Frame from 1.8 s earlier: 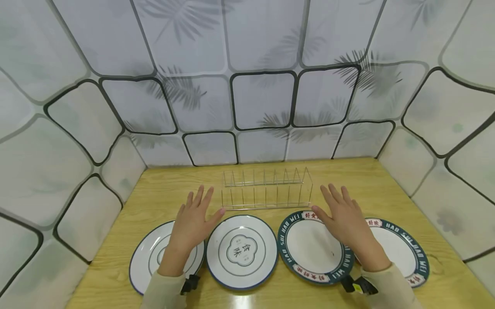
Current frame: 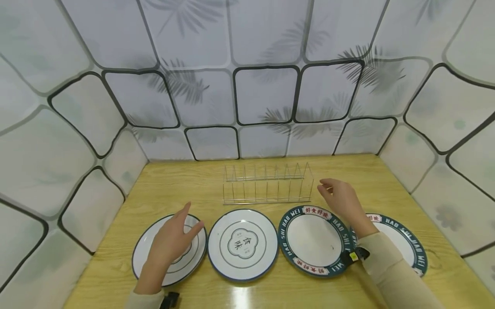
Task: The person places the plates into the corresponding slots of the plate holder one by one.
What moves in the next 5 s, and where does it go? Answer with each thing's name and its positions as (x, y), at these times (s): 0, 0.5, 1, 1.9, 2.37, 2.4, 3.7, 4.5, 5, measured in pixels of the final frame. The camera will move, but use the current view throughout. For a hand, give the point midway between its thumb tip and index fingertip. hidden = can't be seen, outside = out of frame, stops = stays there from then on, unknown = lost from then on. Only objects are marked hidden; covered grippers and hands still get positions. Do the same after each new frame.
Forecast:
white blue-rimmed plate with flower emblem: (169, 249) (169, 249) (169, 249) (169, 249) (172, 249) (172, 249) (172, 246) (168, 234) (172, 218)
left hand: (196, 211) (175, 220) (157, 229) (139, 244) (138, 252) (138, 252) (137, 248) (132, 238) (137, 222)
right hand: (318, 184) (316, 180) (315, 177) (310, 178) stops

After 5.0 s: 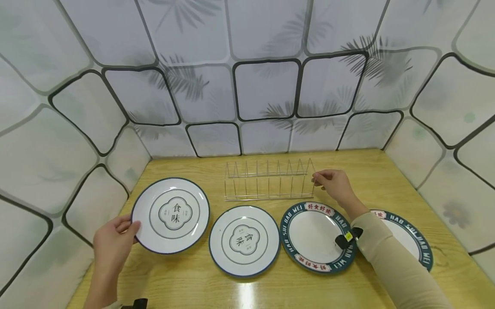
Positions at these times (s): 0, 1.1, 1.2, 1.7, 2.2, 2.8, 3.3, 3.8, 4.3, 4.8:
white blue-rimmed plate with flower emblem: (172, 215) (195, 182) (199, 180) (215, 168) (229, 162) (248, 155) (259, 153) (270, 150) (278, 149) (285, 149)
left hand: (138, 219) (162, 181) (167, 178) (184, 165) (197, 157) (219, 149) (232, 144) (244, 138) (257, 137) (266, 136)

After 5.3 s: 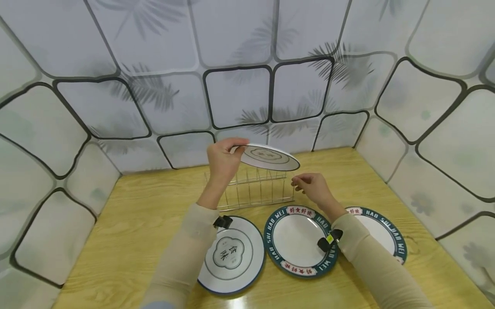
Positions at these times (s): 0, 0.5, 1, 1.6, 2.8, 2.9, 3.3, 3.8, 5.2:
white blue-rimmed plate with flower emblem: (267, 156) (272, 158) (274, 161) (274, 172) (279, 174) (279, 174) (278, 175) (280, 173) (287, 168)
left hand: (247, 143) (256, 143) (259, 145) (263, 152) (269, 156) (269, 156) (267, 157) (270, 154) (294, 156)

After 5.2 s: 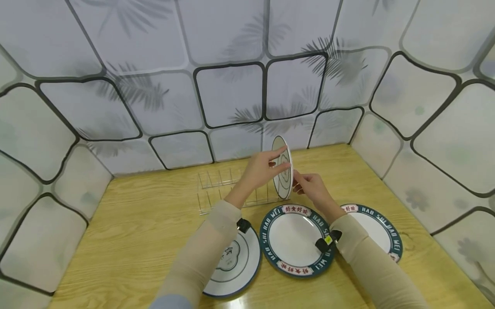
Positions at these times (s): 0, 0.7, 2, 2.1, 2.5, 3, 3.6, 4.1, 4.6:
left hand: (289, 154) (278, 159) (189, 232) (189, 235) (192, 239) (193, 241) (193, 243) (192, 243) (192, 239)

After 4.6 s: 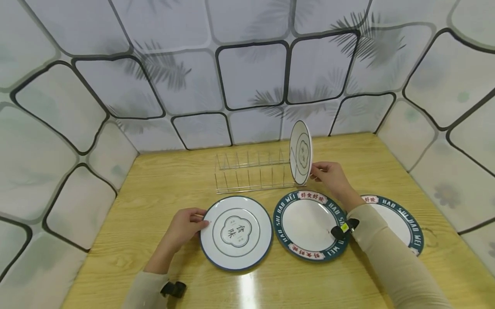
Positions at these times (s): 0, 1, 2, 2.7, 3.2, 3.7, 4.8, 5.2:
white blue-rimmed plate with flower emblem: (236, 233) (234, 229) (236, 197) (238, 170) (246, 154) (251, 141) (266, 132) (271, 132)
left hand: (209, 218) (204, 213) (201, 185) (204, 162) (213, 148) (221, 137) (237, 122) (245, 120)

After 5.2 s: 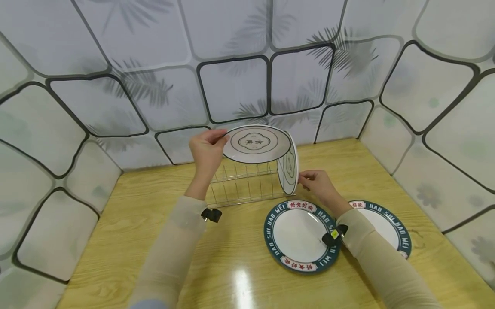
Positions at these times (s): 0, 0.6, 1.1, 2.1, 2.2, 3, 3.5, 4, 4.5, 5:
white blue-rimmed plate with flower emblem: (254, 143) (259, 146) (260, 150) (268, 168) (269, 169) (273, 170) (275, 168) (275, 166) stops
left hand: (228, 132) (237, 133) (242, 137) (257, 149) (259, 150) (263, 151) (269, 147) (275, 145) (283, 147) (270, 153)

